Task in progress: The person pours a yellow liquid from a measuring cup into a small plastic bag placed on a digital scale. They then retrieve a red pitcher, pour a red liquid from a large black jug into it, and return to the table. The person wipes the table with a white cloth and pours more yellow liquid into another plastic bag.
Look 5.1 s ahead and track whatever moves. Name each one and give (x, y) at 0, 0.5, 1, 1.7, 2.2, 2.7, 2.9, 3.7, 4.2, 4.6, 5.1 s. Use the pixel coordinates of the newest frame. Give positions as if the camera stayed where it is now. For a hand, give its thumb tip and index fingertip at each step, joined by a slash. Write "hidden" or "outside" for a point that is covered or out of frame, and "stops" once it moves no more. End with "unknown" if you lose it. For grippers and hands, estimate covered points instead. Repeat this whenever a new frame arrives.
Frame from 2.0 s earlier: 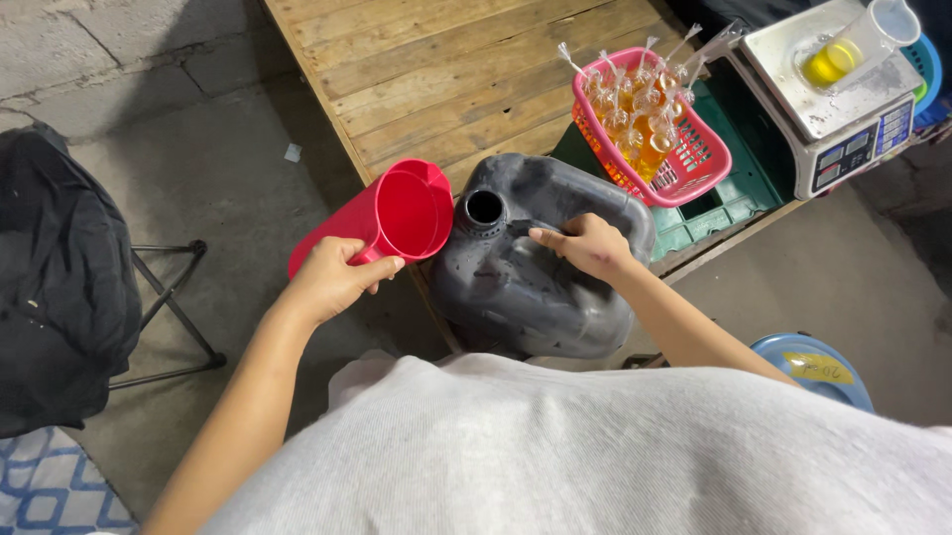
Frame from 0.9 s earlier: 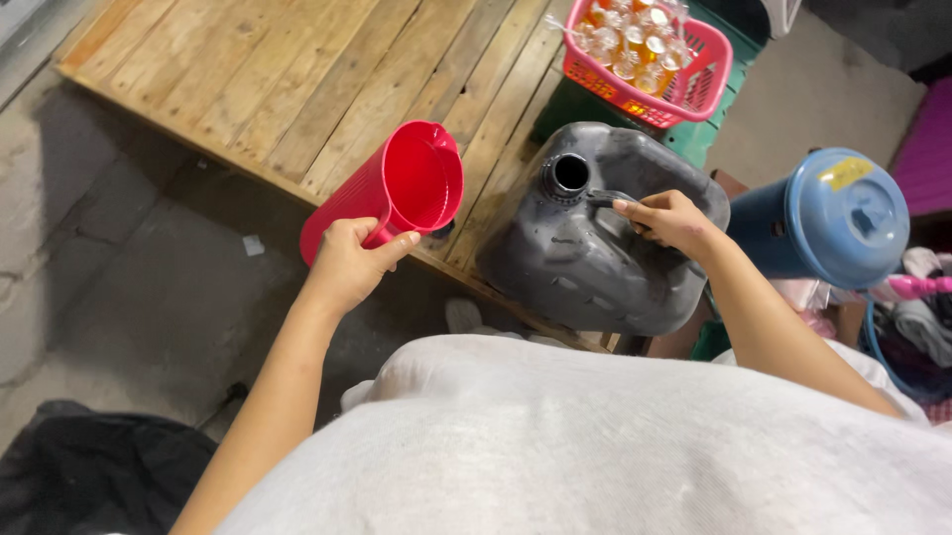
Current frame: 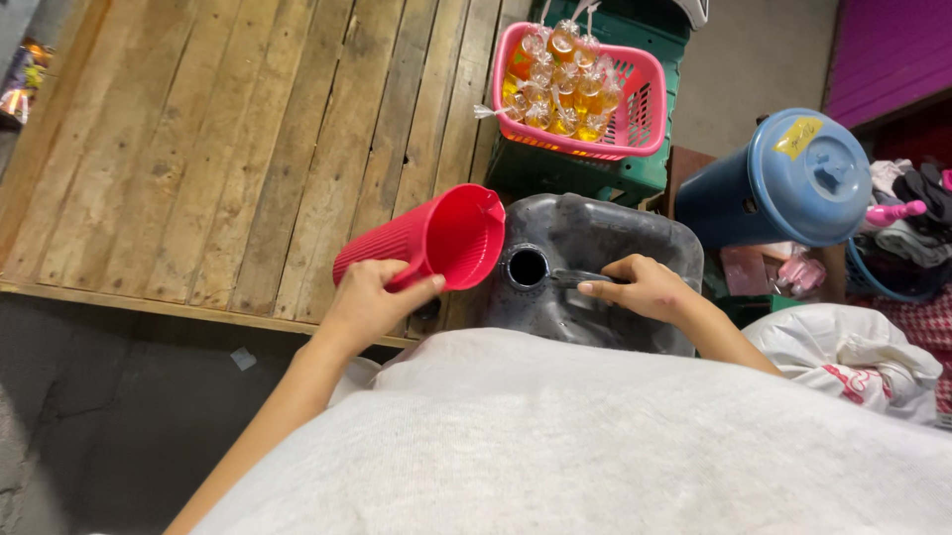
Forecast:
red plastic pitcher: (428, 244) (396, 247) (370, 202) (349, 206) (343, 212) (330, 216) (326, 215) (337, 213) (407, 220) (445, 258) (459, 389)
large black jug: (592, 279) (551, 264) (534, 241) (518, 243) (518, 247) (509, 248) (507, 248) (526, 247) (580, 242) (639, 270) (663, 316)
left hand: (436, 282)/(423, 287) (371, 267)/(364, 285) (367, 235)/(347, 253) (369, 234)/(342, 245) (369, 240)/(345, 244) (361, 248)/(338, 250) (361, 247)/(338, 249) (343, 231)/(317, 241) (390, 247)/(372, 279) (422, 295)/(422, 333) (431, 428)/(441, 464)
right hand: (581, 292)/(602, 296) (532, 273)/(558, 284) (499, 239)/(538, 255) (463, 250)/(486, 235) (450, 258)/(465, 245) (433, 264)/(440, 253) (429, 265)/(436, 252) (464, 264)/(484, 248) (533, 238)/(569, 252) (622, 254)/(653, 281) (662, 292)/(687, 316)

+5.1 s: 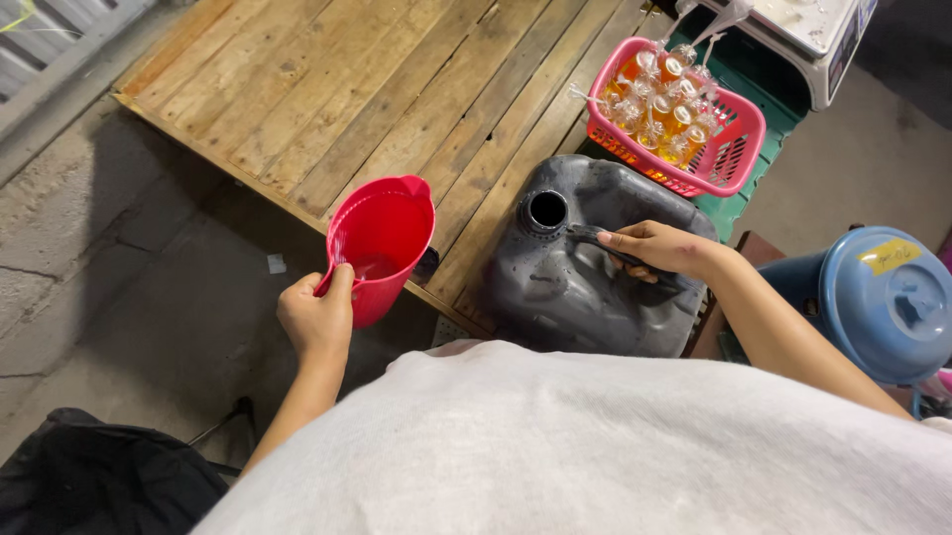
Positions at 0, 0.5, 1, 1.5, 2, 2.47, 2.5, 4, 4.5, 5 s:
red plastic pitcher: (378, 245) (393, 281) (455, 316) (524, 280) (550, 265) (566, 288) (564, 293) (511, 396) (474, 389) (473, 373)
large black jug: (598, 260) (596, 245) (635, 220) (665, 161) (683, 155) (672, 160) (670, 165) (574, 285) (532, 284) (530, 258)
left hand: (343, 265)/(344, 298) (365, 307)/(378, 334) (436, 346)/(453, 373) (509, 318)/(529, 333) (543, 305)/(558, 326) (574, 314)/(584, 346) (574, 319)/(584, 350) (528, 404)/(534, 415) (490, 397)/(493, 403) (486, 385)/(491, 390)
right hand: (600, 234)/(622, 267) (603, 201)/(627, 234) (646, 167)/(667, 203) (659, 126)/(696, 148) (677, 140)/(722, 129) (637, 165)/(686, 144) (634, 171)/(683, 150) (556, 331)/(564, 310) (514, 333)/(517, 313) (508, 314)/(511, 292)

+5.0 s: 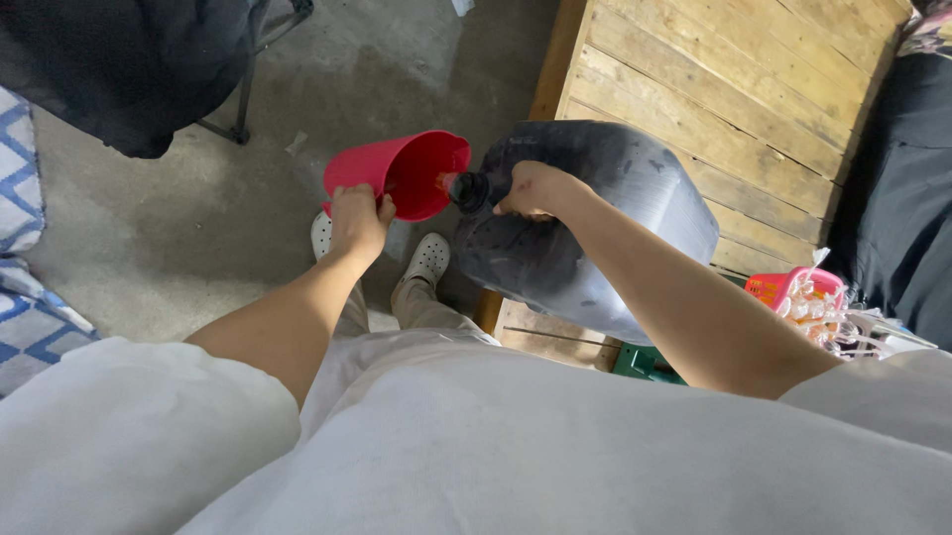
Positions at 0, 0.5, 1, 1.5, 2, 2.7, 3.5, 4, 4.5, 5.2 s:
red plastic pitcher: (399, 175) (406, 183) (407, 189) (408, 188) (406, 185) (401, 185) (467, 203) (644, 262) (823, 332) outside
large black jug: (586, 226) (590, 231) (589, 237) (592, 240) (589, 241) (583, 242) (639, 268) (718, 314) (709, 314) (751, 265)
left hand: (388, 199)/(376, 206) (390, 205)/(379, 209) (392, 209)/(383, 215) (392, 206)/(382, 210) (392, 201)/(382, 209) (393, 199)/(378, 208) (445, 224)/(422, 236) (593, 275)/(559, 289) (778, 339)/(727, 358) outside
right hand: (494, 210)/(522, 210) (497, 218)/(524, 219) (498, 221)/(522, 221) (501, 224)/(526, 224) (502, 227)/(529, 226) (499, 224)/(525, 221) (601, 241)/(628, 277) (768, 295)/(764, 354) (810, 330)/(783, 364) outside

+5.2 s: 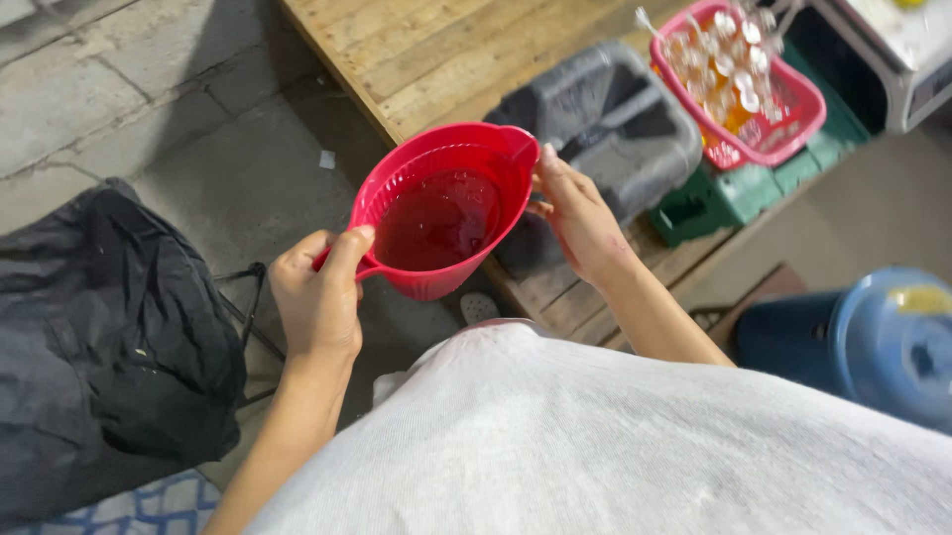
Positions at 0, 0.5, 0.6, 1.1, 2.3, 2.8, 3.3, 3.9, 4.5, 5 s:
red plastic pitcher: (443, 208) (568, 255) (601, 255) (748, 217) (871, 98) (872, 50) (802, 27) (794, 13) stops
left hand: (364, 229)/(359, 268) (511, 242)/(495, 272) (554, 240)/(538, 270) (750, 198)/(738, 223) (909, 58)/(897, 79) (927, 52)/(913, 76) (872, 35)/(863, 59) (867, 18)/(860, 44) outside outside
right hand: (553, 149)/(507, 157) (707, 251)/(657, 233) (742, 250)/(695, 232) (888, 203)/(845, 198) outside outside outside outside outside outside

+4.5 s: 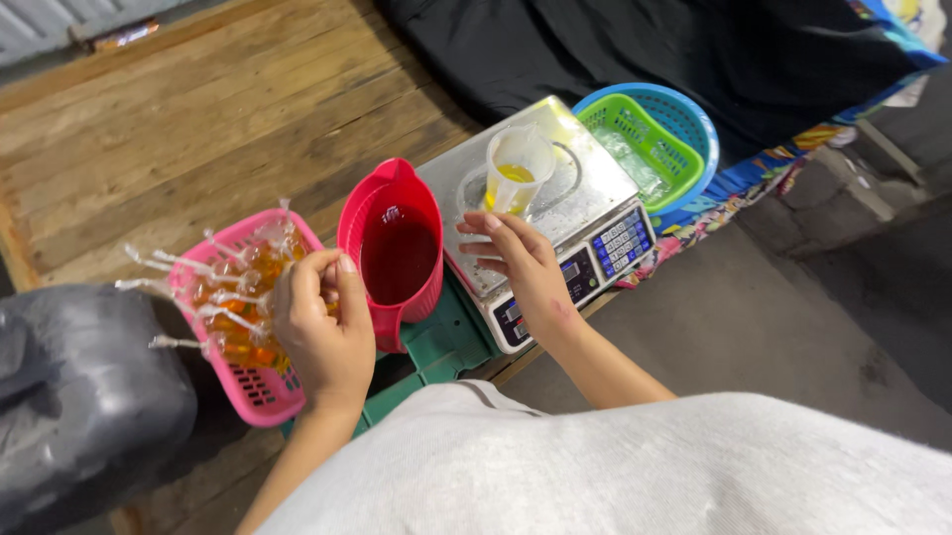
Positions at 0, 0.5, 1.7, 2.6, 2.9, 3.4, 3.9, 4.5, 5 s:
small white cloth: hidden hidden (809, 116) (809, 116) (809, 116) (809, 116) (870, 118) outside outside
left hand: (350, 260)/(346, 261) (630, 199)/(626, 198) outside outside outside (924, 105)/(918, 93) (905, 119)/(902, 107) outside outside
right hand: (492, 218)/(466, 215) (726, 214)/(684, 204) outside outside outside (944, 90)/(933, 92) (902, 104)/(892, 103) outside outside

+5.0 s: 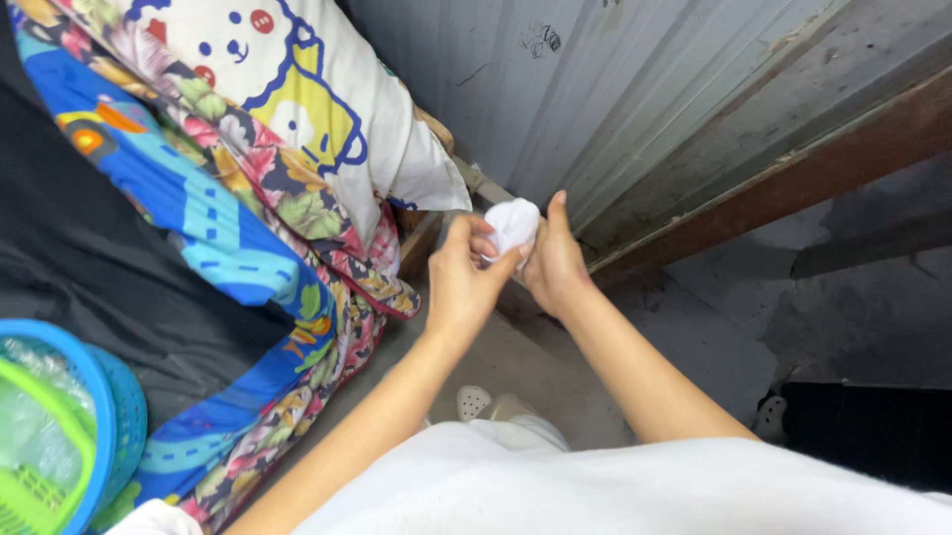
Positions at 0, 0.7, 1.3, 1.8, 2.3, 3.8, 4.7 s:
small white cloth: (512, 227) (241, 340) (11, 524) outside outside (18, 338) outside
left hand: (519, 249)/(489, 235) (105, 432)/(130, 424) outside outside outside outside outside
right hand: (554, 198)/(507, 210) (177, 411)/(177, 385) outside outside outside (32, 336)/(32, 326) (51, 320)/(43, 318)

